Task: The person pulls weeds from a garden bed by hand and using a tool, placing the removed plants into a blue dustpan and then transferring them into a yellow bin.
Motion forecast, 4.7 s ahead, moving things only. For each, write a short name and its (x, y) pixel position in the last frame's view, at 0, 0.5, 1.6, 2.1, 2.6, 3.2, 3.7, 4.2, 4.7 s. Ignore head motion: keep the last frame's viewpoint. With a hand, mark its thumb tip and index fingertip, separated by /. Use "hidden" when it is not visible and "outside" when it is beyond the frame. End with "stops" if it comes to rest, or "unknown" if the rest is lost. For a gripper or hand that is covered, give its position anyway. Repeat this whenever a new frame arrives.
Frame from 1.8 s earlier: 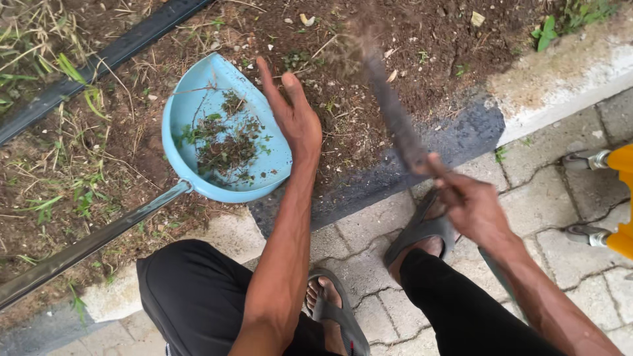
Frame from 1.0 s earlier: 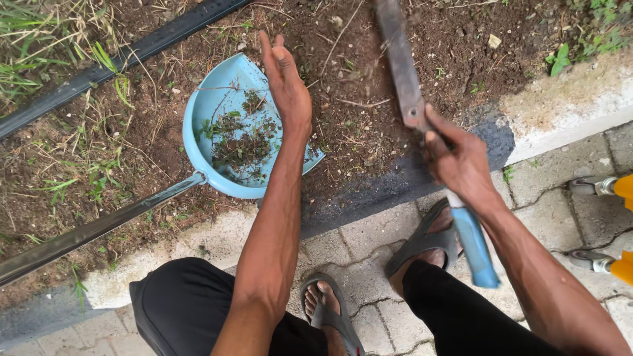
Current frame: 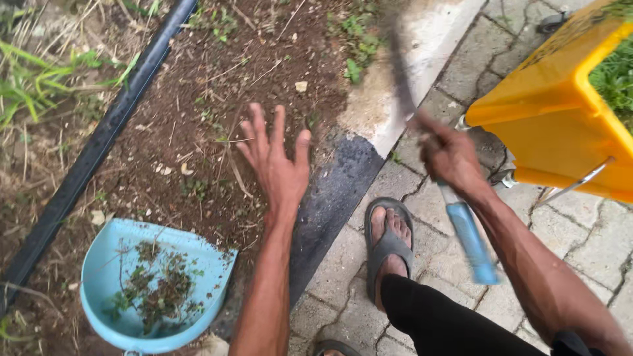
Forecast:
metal blade tool with blue handle: (420, 133) (420, 109) (409, 92) (388, 98) (373, 97) (369, 78) (406, 162) (405, 173) (419, 134)
left hand: (304, 135)/(279, 110) (336, 138)/(325, 110) (327, 126)/(311, 100) (323, 120)/(305, 97) (319, 118)/(299, 95) (288, 127)/(265, 107) (289, 130)/(263, 110) (290, 127)/(265, 106) (297, 127)/(273, 107)
right hand: (430, 140)/(423, 113) (419, 125)/(416, 98) (416, 95)/(414, 69) (399, 96)/(393, 72) (383, 96)/(375, 72) (366, 88)/(361, 67) (417, 160)/(411, 134) (412, 180)/(404, 157) (417, 150)/(410, 125)

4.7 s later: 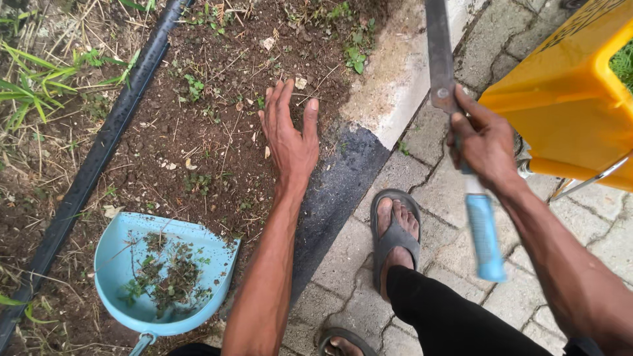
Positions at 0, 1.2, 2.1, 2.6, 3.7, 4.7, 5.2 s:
metal blade tool with blue handle: (447, 109) (372, 133) (367, 153) (482, 157) (422, 269) stops
clump of leafy green weeds: hidden hidden (228, 102) (228, 102) (268, 121) (325, 138) (179, 264)
left hand: (315, 105)/(289, 83) (299, 105)/(268, 86) (225, 96)/(193, 87) (278, 119)/(254, 94) (279, 227)/(265, 211) (308, 195)/(302, 183) (243, 283)/(224, 267)
right hand: (443, 127)/(436, 101) (390, 140)/(378, 123) (394, 154)/(380, 133) (485, 164)/(488, 149) (302, 137)/(274, 120) (323, 142)/(312, 123) (270, 246)/(256, 231)

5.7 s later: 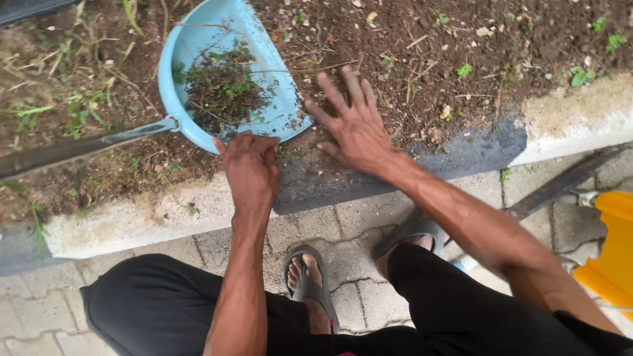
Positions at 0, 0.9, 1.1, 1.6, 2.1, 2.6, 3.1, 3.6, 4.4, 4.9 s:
handful of soil and dry weed scraps: hidden (487, 65) (454, 94) (505, 78) (480, 93) (297, 68) hidden hidden hidden hidden
left hand: (270, 148)/(276, 141) (338, 142)/(338, 130) (362, 148)/(364, 135) (402, 152)/(404, 121) (408, 102)/(427, 83) (300, 68)/(291, 49) (267, 71)/(256, 43) (315, 89)/(320, 66) (325, 96)/(325, 69) (328, 100)/(329, 72)
right hand: (323, 145)/(311, 116) (480, 67)/(476, 48) (419, 125)/(448, 73) (499, 72)/(507, 56) (472, 93)/(472, 77) (315, 77)/(305, 45) (373, 36)/(374, 23) (396, 12)/outside outside outside

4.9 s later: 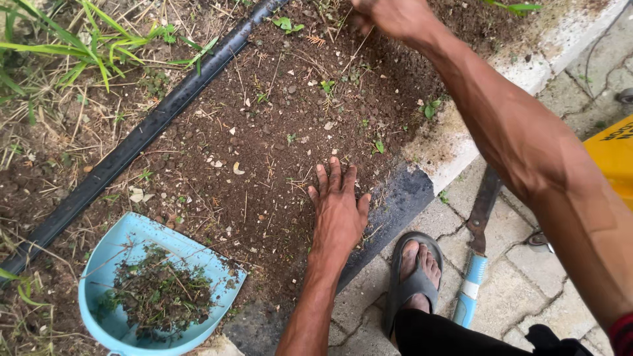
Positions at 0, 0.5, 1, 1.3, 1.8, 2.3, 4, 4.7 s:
bunch of small weeds and twigs: (362, 18) (321, 76) (285, 60) (280, 140) (377, 144) (385, 189) hidden hidden
left hand: (367, 196)/(350, 166) (371, 188)/(353, 159) (379, 184)/(360, 153) (380, 186)/(361, 154) (366, 185)/(342, 146) (381, 200)/(367, 175) (235, 125)/(222, 115) (233, 131)/(225, 120)
right hand: outside/(354, 5) (323, 81)/(313, 76) (300, 58)/(279, 50) (291, 136)/(279, 141) (386, 162)/(376, 133) (395, 194)/(383, 167) unknown

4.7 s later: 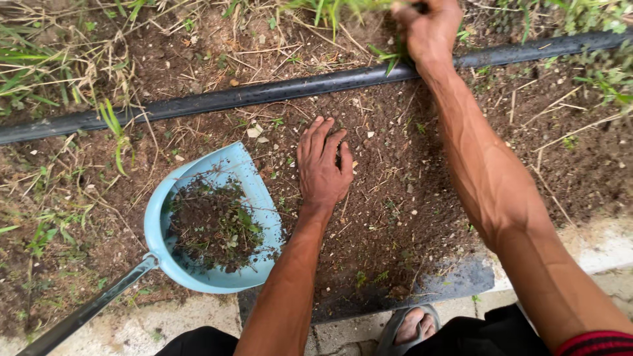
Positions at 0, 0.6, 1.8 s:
blue long-handled dustpan: (216, 220) (216, 220) (247, 225)
tuft of green grass: (404, 40) (406, 34) (442, 39)
left hand: (344, 146)/(342, 133) (348, 144)/(346, 131) (305, 226)/(306, 208)
right hand: (399, 4)/outside outside outside

